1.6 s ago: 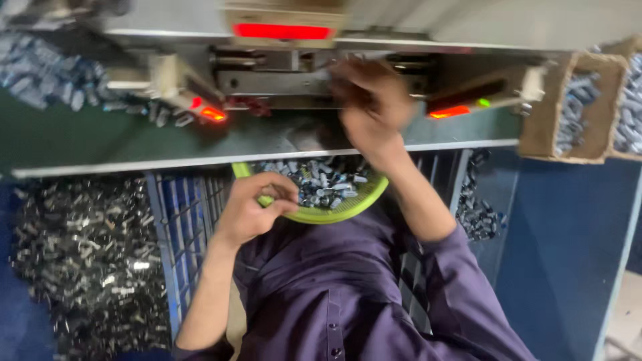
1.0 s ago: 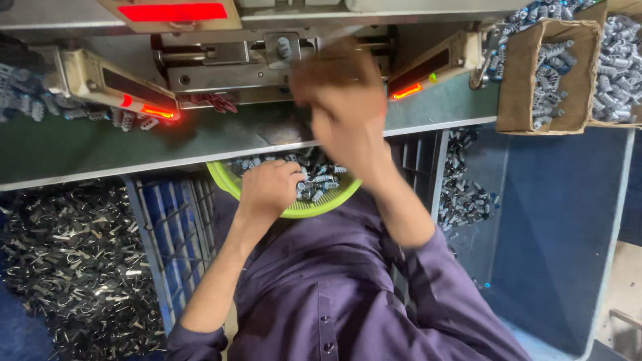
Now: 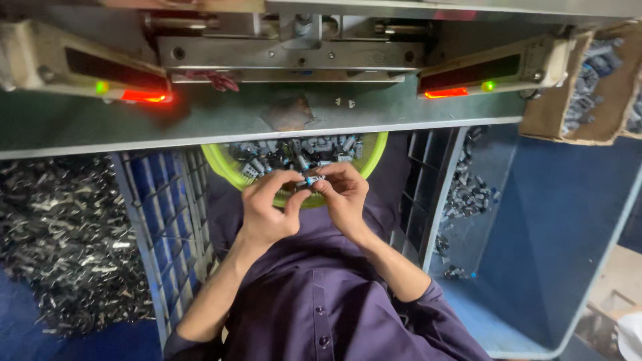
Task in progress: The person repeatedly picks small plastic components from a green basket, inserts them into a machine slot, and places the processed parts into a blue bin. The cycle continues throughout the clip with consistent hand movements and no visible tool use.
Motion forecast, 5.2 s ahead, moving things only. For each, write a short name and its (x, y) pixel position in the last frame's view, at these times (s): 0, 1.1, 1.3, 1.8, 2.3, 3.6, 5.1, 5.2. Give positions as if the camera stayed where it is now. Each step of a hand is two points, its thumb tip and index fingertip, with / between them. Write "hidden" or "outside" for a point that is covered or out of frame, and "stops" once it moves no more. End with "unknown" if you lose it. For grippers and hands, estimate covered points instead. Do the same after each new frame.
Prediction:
small grey and blue plastic component: (314, 180) (314, 29) (309, 23) hidden hidden hidden hidden hidden
small grey and blue plastic component: hidden hidden hidden (294, 196) (299, 188) (304, 30) hidden hidden
small grey and blue plastic component: hidden hidden hidden hidden hidden hidden (324, 163) (349, 145)
left hand: (304, 187)/(298, 179) (289, 191)/(297, 200) (288, 188)/(294, 201) (283, 201)/(274, 191) (287, 193)/(282, 186) (308, 170)/(307, 170) (287, 177)/(284, 174) (273, 175)/(270, 172)
right hand: (312, 176)/(319, 168) (346, 43)/(333, 30) (326, 31)/(311, 31) (294, 193)/(294, 182) (301, 192)/(320, 179) (336, 81)/(322, 72) (322, 160)/(350, 152) (337, 145)/(370, 138)

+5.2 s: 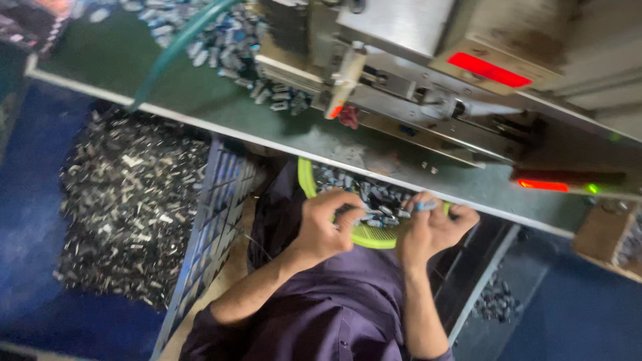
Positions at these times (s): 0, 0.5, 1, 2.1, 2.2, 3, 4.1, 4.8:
small grey and blue plastic component: (425, 206) (438, 106) (445, 108) hidden hidden hidden hidden hidden
small grey and blue plastic component: hidden hidden hidden (423, 209) (431, 194) (420, 111) hidden hidden
left hand: (361, 207)/(361, 203) (351, 210)/(358, 219) (349, 208)/(347, 203) (256, 256)/(262, 243) (292, 241)/(304, 229) (346, 213)/(345, 205) (372, 227)/(381, 221) (368, 249)/(379, 244)
right hand: (416, 202)/(446, 207) (453, 107)/(457, 105) (379, 211)/(386, 195) (421, 208)/(444, 210) (432, 193)/(457, 200) (382, 206)/(382, 204) (385, 232)/(397, 230) (397, 229)/(401, 221)

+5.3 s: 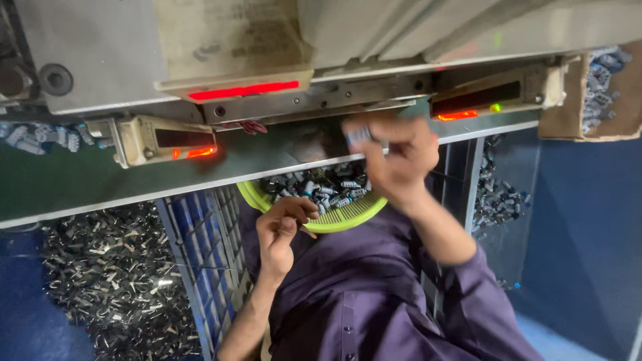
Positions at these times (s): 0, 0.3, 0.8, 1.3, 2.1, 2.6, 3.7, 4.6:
small grey and blue plastic component: hidden hidden (316, 217) (317, 213) (337, 202) (325, 224) hidden hidden
left hand: (293, 220)/(305, 219) (296, 219)/(304, 226) (309, 225)/(304, 222) (306, 214)/(301, 207) (325, 213)/(318, 204) (321, 234)/(305, 242) (287, 235)/(281, 226) (326, 224)/(323, 216)
right hand: (359, 137)/(381, 129) (337, 75)/(316, 66) (318, 219)/(317, 209) (317, 217)/(331, 206) (334, 202)/(354, 194) (323, 221)/(343, 213) (322, 187)/(318, 179) (337, 219)/(368, 196)

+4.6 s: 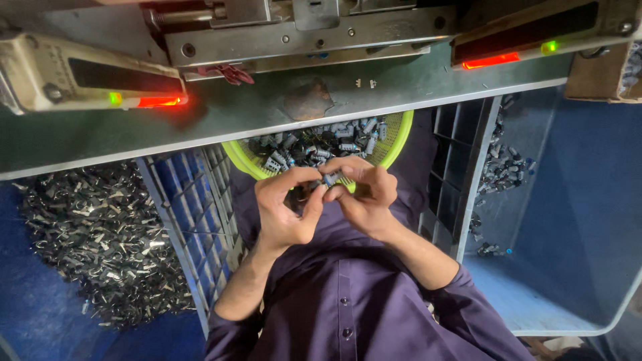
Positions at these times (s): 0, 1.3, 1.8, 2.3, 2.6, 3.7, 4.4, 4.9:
small grey and blue plastic component: hidden (313, 185) (315, 177) (364, 86) hidden hidden hidden hidden
small grey and blue plastic component: hidden hidden hidden hidden hidden hidden (341, 170) (354, 158)
left hand: (321, 189)/(317, 180) (306, 193)/(297, 185) (302, 184)/(298, 177) (80, 268)/(126, 344) (188, 257)/(269, 256) (315, 177)/(316, 163) (319, 176)/(326, 169) (295, 173)/(295, 166)
right hand: (332, 184)/(367, 159) (313, 181)/(311, 170) (315, 182)/(326, 162) (376, 77)/(398, 68) (345, 1)/outside (350, 133)/(349, 121) (339, 172)/(354, 160) (356, 157)/(363, 146)

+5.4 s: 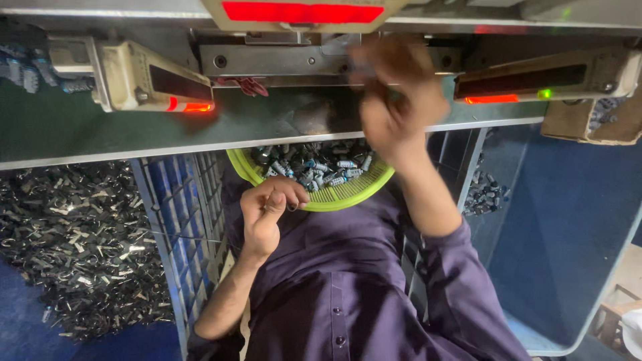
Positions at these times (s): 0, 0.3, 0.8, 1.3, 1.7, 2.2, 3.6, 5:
small grey and blue plastic component: (359, 70) (352, 37) hidden hidden hidden hidden hidden hidden
small grey and blue plastic component: hidden hidden (304, 196) (312, 184) (380, 102) hidden hidden hidden
small grey and blue plastic component: hidden hidden hidden hidden hidden hidden (324, 184) (331, 2)
left hand: (279, 195)/(295, 206) (275, 200)/(289, 207) (286, 204)/(277, 195) (281, 217)/(289, 207) (263, 215)/(262, 197) (309, 181)/(313, 174) (312, 197)/(311, 192) (354, 163)/(345, 158)
right hand: (378, 83)/(381, 72) (376, 40)/(354, 32) (304, 197)/(307, 189) (315, 186)/(324, 176) (378, 104)/(386, 98) (367, 41)/(349, 40) (332, 184)/(343, 181) (366, 26)/(341, 3)

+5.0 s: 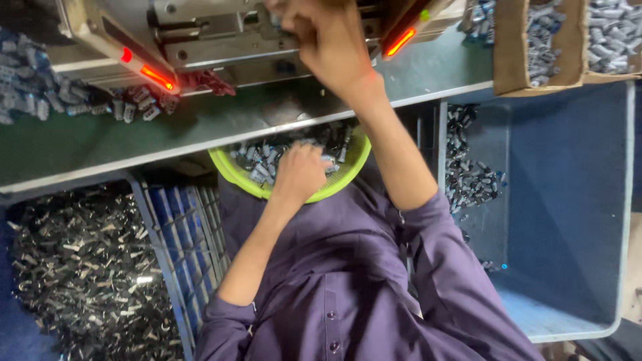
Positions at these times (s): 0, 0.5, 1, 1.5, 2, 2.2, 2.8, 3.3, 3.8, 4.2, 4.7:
small grey and blue plastic component: hidden (296, 167) (300, 169) (307, 166) (309, 40) (283, 21) (285, 25) (285, 25) hidden hidden hidden
small grey and blue plastic component: hidden hidden hidden hidden hidden hidden (304, 169) (296, 165) (279, 27) (278, 14) hidden
left hand: (333, 159)/(324, 156) (295, 169)/(297, 158) (293, 172)/(296, 168) (289, 174)/(290, 171) (276, 162)/(280, 154) (274, 162)/(295, 170) (288, 169)/(279, 160) (280, 175)/(274, 169) (84, 102)/outside (64, 59)/(41, 38) (255, 178)/(261, 170)
right hand: (302, 22)/(274, 5) (311, 171)/(310, 164) (307, 169)/(301, 158) (303, 167)/(309, 155) (321, 52)/(321, 33) (297, 19)/(286, 10) (303, 170)/(307, 158) (297, 168)/(308, 155) (309, 28)/(307, 18) (298, 23)/(290, 17) (348, 161)/(334, 145)

